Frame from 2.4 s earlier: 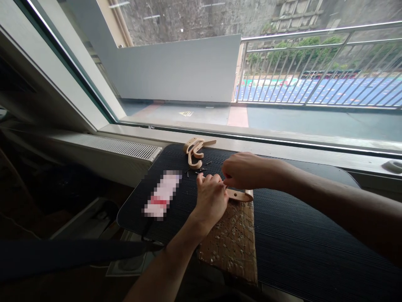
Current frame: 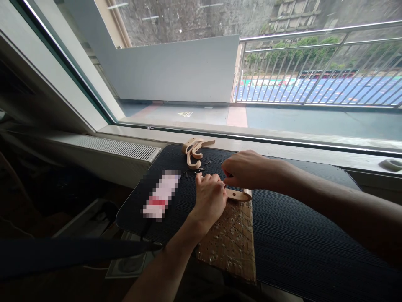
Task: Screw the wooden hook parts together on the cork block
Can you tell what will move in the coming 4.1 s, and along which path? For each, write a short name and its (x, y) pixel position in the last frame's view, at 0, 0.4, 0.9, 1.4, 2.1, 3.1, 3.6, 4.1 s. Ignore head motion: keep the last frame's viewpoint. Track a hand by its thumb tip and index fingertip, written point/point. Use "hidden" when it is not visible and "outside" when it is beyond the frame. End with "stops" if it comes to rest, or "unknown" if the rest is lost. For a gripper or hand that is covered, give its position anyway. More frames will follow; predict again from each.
black-handled screwdriver: (226, 179) (228, 180) (229, 179) (231, 177) (227, 181) (256, 176) (275, 177) (244, 164)
curved wooden hook: (233, 195) (233, 195) (233, 194) (233, 194) (233, 194) (226, 193) (230, 188) (229, 186)
speckled brown cork block: (229, 235) (229, 235) (229, 235) (229, 235) (229, 235) (229, 235) (256, 224) (246, 207)
left hand: (223, 188)/(224, 190) (223, 189)/(224, 191) (223, 189)/(224, 191) (223, 188)/(224, 191) (223, 189)/(223, 191) (212, 194)/(194, 171) (227, 200)/(211, 181) (226, 193)/(224, 182)
right hand: (231, 179)/(235, 179) (236, 178)/(236, 184) (237, 178)/(237, 182) (236, 179)/(233, 179) (233, 179)/(233, 182) (256, 176)/(255, 178) (278, 178)/(275, 175) (244, 162)/(245, 162)

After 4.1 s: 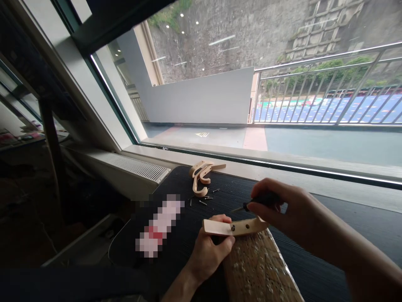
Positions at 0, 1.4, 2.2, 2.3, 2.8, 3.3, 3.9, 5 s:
black-handled screwdriver: (252, 204) (244, 211) (243, 215) (243, 217) (239, 213) (241, 212) (239, 214) (231, 212)
curved wooden hook: (237, 227) (234, 227) (228, 227) (229, 229) (228, 233) (230, 232) (234, 231) (237, 230)
speckled brown cork block: (258, 270) (248, 244) (249, 264) (253, 274) stops
left hand: (231, 237)/(230, 221) (227, 238)/(229, 221) (224, 227)/(227, 211) (226, 220)/(231, 215) (232, 225)/(237, 230) (231, 224)/(233, 216) (229, 233)/(231, 236) (236, 227)/(238, 230)
right hand: (251, 202)/(254, 200) (243, 211)/(247, 212) (242, 215)/(244, 216) (241, 215)/(244, 216) (235, 214)/(239, 214) (238, 211)/(242, 215) (238, 212)/(241, 218) (230, 214)/(223, 206)

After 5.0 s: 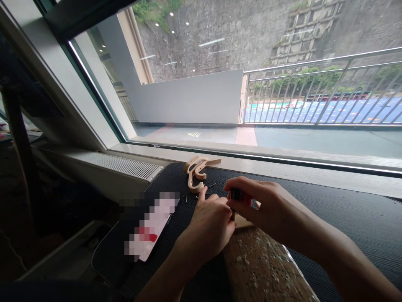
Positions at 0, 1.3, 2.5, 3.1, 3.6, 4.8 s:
right hand: (234, 202)/(225, 194) (237, 197)/(225, 192) (242, 198)/(230, 191) stops

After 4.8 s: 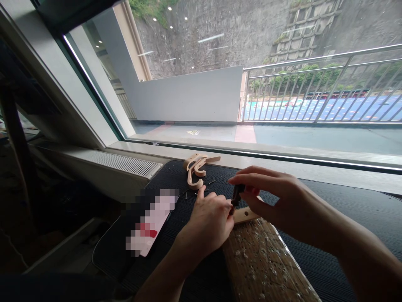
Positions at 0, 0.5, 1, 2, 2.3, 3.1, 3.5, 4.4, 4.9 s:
left hand: (232, 212)/(233, 217) (234, 212)/(233, 217) (234, 212)/(233, 217) (233, 211)/(232, 217) (233, 212)/(233, 216) (232, 212)/(233, 217) (232, 212)/(233, 218) (238, 221)/(234, 219) (238, 222)/(235, 219)

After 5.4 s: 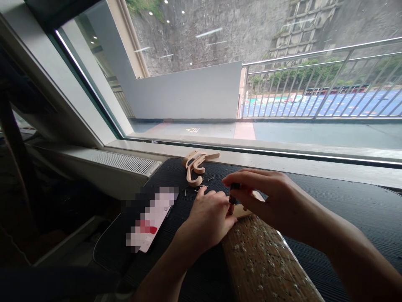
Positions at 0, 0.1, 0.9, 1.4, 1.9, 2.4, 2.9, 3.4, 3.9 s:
right hand: (237, 193)/(223, 185) (237, 192)/(224, 187) (234, 197)/(228, 189) (237, 194)/(225, 190) (239, 194)/(225, 189) (239, 192)/(227, 186) (237, 190)/(229, 184) (235, 195)/(230, 189) (236, 192)/(223, 189)

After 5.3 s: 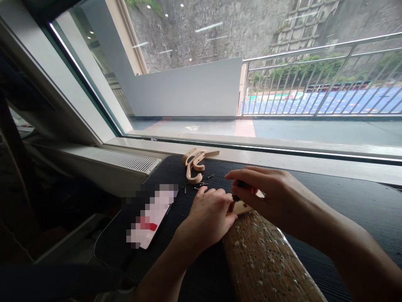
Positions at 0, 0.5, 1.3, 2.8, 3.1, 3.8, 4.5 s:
black-handled screwdriver: (237, 195) (235, 196) (234, 194) (237, 192) (240, 183) (236, 190) (234, 193)
left hand: (237, 214)/(233, 210) (237, 212)/(233, 211) (237, 213)/(233, 210) (235, 216)/(233, 211) (225, 218)/(226, 204) unknown
right hand: (238, 188)/(225, 181) (237, 193)/(221, 183) (241, 190)/(227, 182) (236, 183)/(225, 179) (238, 185)/(226, 167) (236, 189)/(223, 176) (240, 193)/(222, 178)

